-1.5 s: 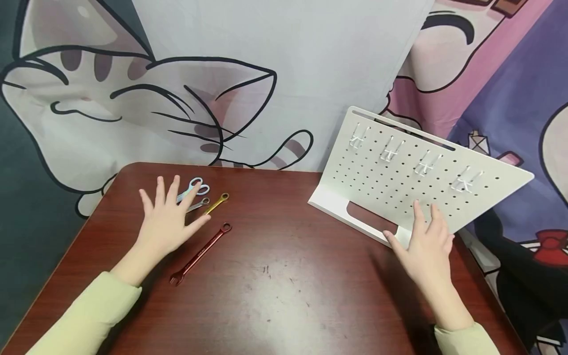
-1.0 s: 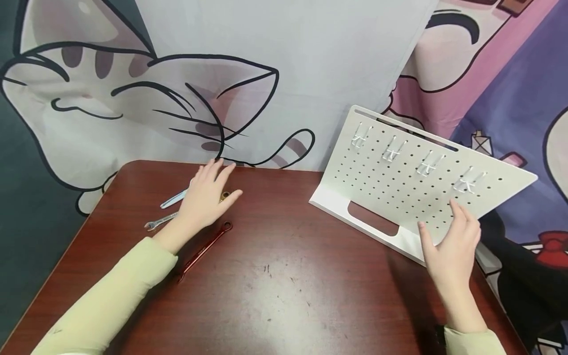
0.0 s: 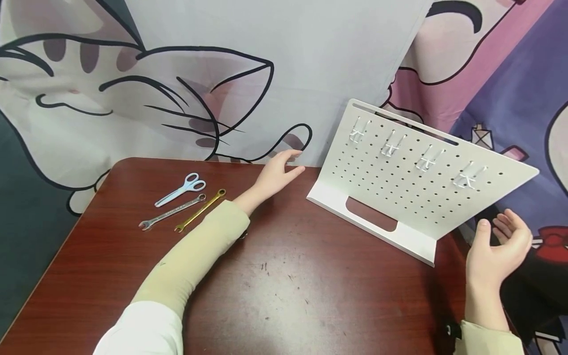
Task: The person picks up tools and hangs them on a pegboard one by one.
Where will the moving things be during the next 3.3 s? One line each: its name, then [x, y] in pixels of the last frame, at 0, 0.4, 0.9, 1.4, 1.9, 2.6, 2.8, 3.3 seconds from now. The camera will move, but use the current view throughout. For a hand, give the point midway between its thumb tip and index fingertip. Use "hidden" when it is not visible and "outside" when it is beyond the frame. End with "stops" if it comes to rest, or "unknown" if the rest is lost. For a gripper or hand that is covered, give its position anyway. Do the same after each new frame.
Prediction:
white pegboard: [405, 177] [405, 177] [405, 177] [404, 176] [404, 176] [374, 170] [361, 166] [343, 163]
left hand: [302, 160] [311, 157] [326, 153] [331, 153] [330, 153] [304, 153] [292, 153] [273, 155]
right hand: [502, 214] [492, 218] [475, 214] [466, 212] [467, 212] [440, 195] [428, 189] [409, 179]

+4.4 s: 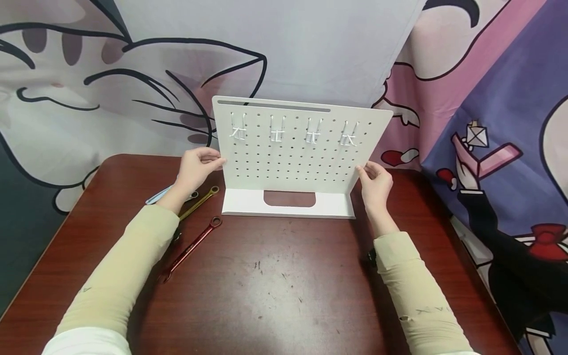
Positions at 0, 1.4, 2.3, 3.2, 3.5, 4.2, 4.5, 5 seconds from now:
left hand: [220, 158] [215, 159] [216, 159] [209, 188] [205, 207] [202, 234] stops
right hand: [361, 164] [379, 109] [358, 111] stops

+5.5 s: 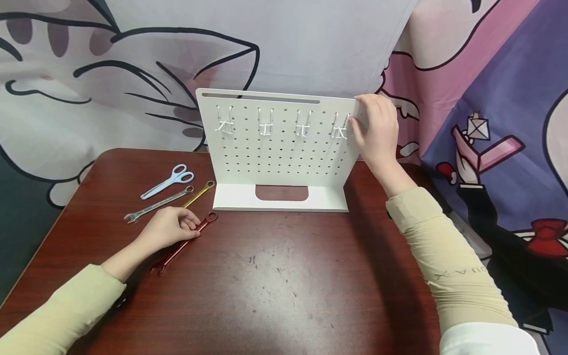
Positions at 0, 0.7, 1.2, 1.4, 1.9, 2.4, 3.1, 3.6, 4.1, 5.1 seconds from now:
red wrench: [186, 244] [184, 241] [185, 241] [187, 241] [198, 225] [199, 201] [209, 167] [213, 161] [223, 155] [227, 148]
left hand: [196, 232] [197, 232] [198, 232] [200, 233] [207, 220] [202, 192] [209, 156] [212, 150] [221, 145] [215, 152]

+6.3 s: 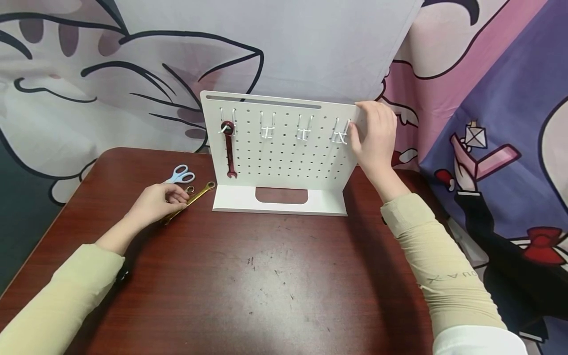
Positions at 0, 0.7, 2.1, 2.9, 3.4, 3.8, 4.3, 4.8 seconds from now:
gold wrench: [190, 202] [190, 202] [190, 205] [193, 191] [206, 186] [225, 180] [249, 171] [259, 165]
left hand: [184, 203] [185, 204] [184, 207] [187, 196] [204, 190] [223, 185] [245, 177] [256, 170]

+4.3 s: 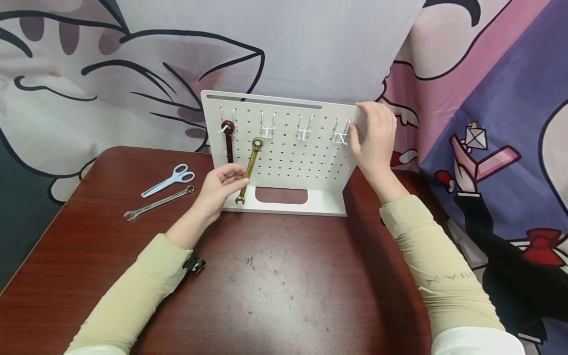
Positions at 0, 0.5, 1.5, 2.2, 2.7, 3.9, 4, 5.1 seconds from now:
gold wrench: [249, 171] [259, 165] [261, 160] [263, 154] [266, 150] stops
left hand: [245, 176] [256, 170] [259, 164] [261, 159] [258, 164] [225, 193] [220, 194] [174, 194]

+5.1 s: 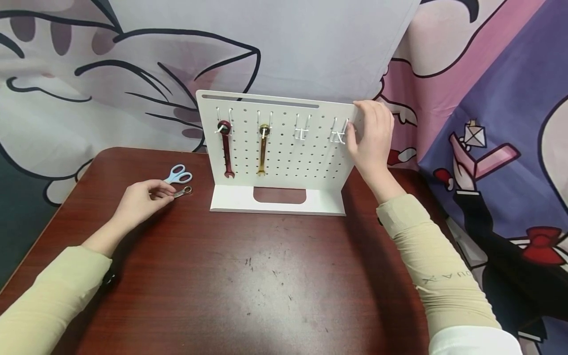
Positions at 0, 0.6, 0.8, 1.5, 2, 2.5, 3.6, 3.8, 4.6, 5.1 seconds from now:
silver wrench: [172, 196] [172, 196] [164, 200] [163, 199] [160, 201] [158, 201] [173, 201] [177, 197] [212, 193] [241, 189]
left hand: [170, 195] [163, 198] [162, 198] [161, 200] [161, 201] [162, 202] [176, 202] [181, 200] [217, 195] [247, 189]

